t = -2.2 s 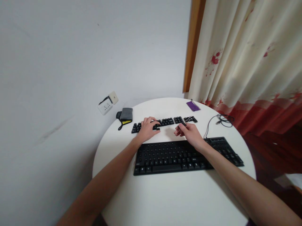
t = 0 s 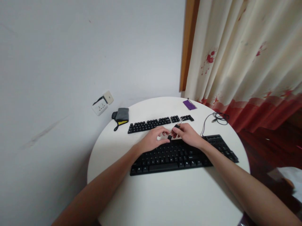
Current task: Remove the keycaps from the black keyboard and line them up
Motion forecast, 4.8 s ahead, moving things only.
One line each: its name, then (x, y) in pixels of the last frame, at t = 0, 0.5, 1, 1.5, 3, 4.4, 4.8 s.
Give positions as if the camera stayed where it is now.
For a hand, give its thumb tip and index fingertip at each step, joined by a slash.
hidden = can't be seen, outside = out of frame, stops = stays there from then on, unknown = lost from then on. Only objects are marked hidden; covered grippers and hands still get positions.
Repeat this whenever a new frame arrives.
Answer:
wire keycap puller: (177, 127) (177, 125) (178, 125) (179, 125) (183, 137) (178, 126) (179, 125)
black keycap: (170, 137) (169, 135) (156, 127) stops
black keycap: hidden hidden hidden hidden (182, 152) (170, 135) (172, 136)
left hand: (169, 140)/(170, 135) (168, 137)/(172, 136) (161, 129)/(160, 127) (160, 130)/(159, 124) (172, 144)/(174, 142) (169, 137)/(172, 135) (171, 137)/(174, 135)
right hand: (172, 128)/(172, 135) (172, 126)/(172, 133) (173, 125)/(172, 132) (174, 124)/(173, 132) (182, 142)/(185, 148) (172, 127)/(172, 131) (174, 125)/(173, 130)

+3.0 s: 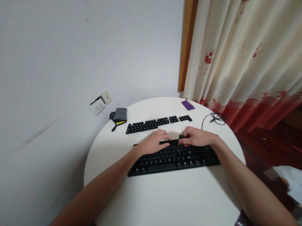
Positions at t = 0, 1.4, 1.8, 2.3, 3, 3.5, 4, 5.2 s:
wire keycap puller: (181, 137) (176, 127) (177, 125) (181, 122) stops
black keycap: (180, 153) (168, 135) (170, 136) (157, 127) (160, 127) (161, 128) (158, 126) (158, 126)
left hand: (170, 144)/(172, 143) (168, 138)/(170, 135) (169, 137)/(172, 135) (161, 129)/(161, 128) (161, 129)/(162, 128) (162, 130)/(163, 121) (160, 128)/(160, 119) (160, 128)/(159, 118)
right hand: (180, 142)/(183, 148) (171, 127)/(170, 132) (172, 125)/(172, 130) (176, 122)/(175, 126) stops

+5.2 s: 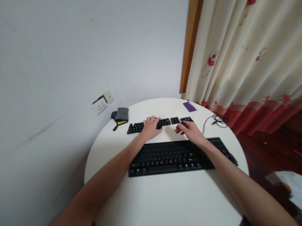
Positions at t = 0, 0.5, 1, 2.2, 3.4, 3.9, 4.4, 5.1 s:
wire keycap puller: (184, 124) (186, 139) (187, 144) (182, 125) (186, 122) stops
black keycap: hidden hidden hidden (172, 134) (162, 127) stops
left hand: (162, 128)/(161, 119) (174, 141)/(175, 140) (174, 142)/(175, 143) (174, 136)/(175, 135) (166, 130)/(165, 128) (165, 128)/(164, 122) (164, 128)/(164, 121) (168, 131)/(170, 128)
right hand: (178, 124)/(177, 129) (184, 147)/(186, 150) (187, 153)/(188, 155) (176, 125)/(174, 132) (182, 119)/(180, 126) (181, 119)/(180, 126) (181, 119)/(180, 127) (183, 124)/(180, 127)

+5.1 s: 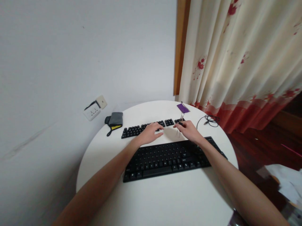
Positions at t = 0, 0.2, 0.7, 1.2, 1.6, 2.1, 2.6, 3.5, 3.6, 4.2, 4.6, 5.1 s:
wire keycap puller: (181, 123) (183, 122) (182, 123) (181, 123) (181, 124) (183, 123) (186, 120) (186, 120) (186, 120) (186, 121) (187, 119) (198, 120)
wide black keycap: hidden hidden (185, 155) (185, 154) (186, 154) (188, 153) (164, 129) stops
left hand: (162, 133)/(164, 131) (174, 149)/(176, 147) (187, 158)/(185, 154) (187, 156)/(186, 155) (189, 157)/(186, 157) (186, 155)/(189, 152) (166, 129)/(164, 129) (165, 129)/(165, 129) (165, 130)/(164, 129) (164, 129)/(164, 128) (160, 123)/(161, 120) (157, 138)/(160, 138)
right hand: (176, 125)/(174, 129) (179, 124)/(177, 129) (178, 123)/(176, 129) (177, 123)/(176, 130) (178, 123)/(176, 129) (179, 122)/(177, 128) (183, 120)/(180, 125) (182, 120)/(179, 126) (182, 120)/(179, 126) (181, 120)/(179, 126) (182, 120)/(180, 125) (194, 109)/(188, 116)

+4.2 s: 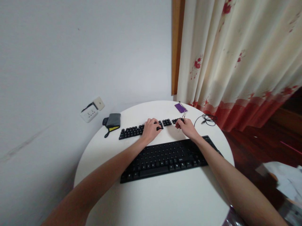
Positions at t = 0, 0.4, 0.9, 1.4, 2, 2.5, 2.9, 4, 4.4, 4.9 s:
wire keycap puller: (182, 121) (183, 119) (194, 120) (219, 134) (209, 143) (215, 139) (178, 130) (165, 135) (160, 138) (179, 124)
black keycap: hidden hidden hidden hidden hidden (204, 147) (166, 140) (152, 135) (154, 139) (175, 129)
left hand: (161, 129)/(161, 129) (157, 123)/(158, 121) (154, 139)/(157, 139) (156, 141)/(159, 141) (159, 144)/(162, 145) (160, 145)/(163, 146) (161, 145)/(160, 137) (154, 138)/(154, 135) (157, 143)/(155, 136) (149, 133)/(152, 134)
right hand: (178, 120)/(175, 126) (179, 120)/(176, 125) (190, 109)/(184, 116) (211, 132)/(211, 136) (205, 142)/(204, 146) (210, 135)/(209, 141) (172, 129)/(171, 135) (161, 135)/(160, 139) (158, 140)/(154, 139) (175, 130)/(175, 129)

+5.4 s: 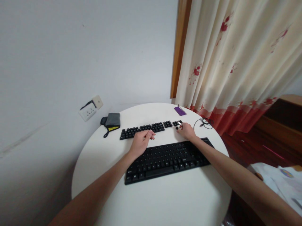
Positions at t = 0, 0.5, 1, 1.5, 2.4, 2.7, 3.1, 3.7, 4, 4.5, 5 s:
wire keycap puller: (181, 126) (181, 126) (179, 125) (185, 121) (181, 126) (181, 127) (194, 124) (217, 139) (218, 139) (215, 143) (220, 140)
left hand: (152, 132)/(155, 137) (153, 132)/(155, 139) (154, 133)/(156, 139) (153, 133)/(156, 139) (157, 136)/(158, 143) (156, 136)/(158, 143) (156, 136)/(157, 142) (158, 138)/(159, 145) stops
right hand: (178, 131)/(180, 129) (177, 129)/(179, 130) (177, 128)/(178, 128) (181, 122)/(182, 124) (180, 130)/(178, 130) (180, 130)/(177, 131) (190, 119)/(185, 122) (212, 138)/(211, 144) (213, 138)/(211, 143) (210, 142)/(208, 146) (213, 139)/(212, 144)

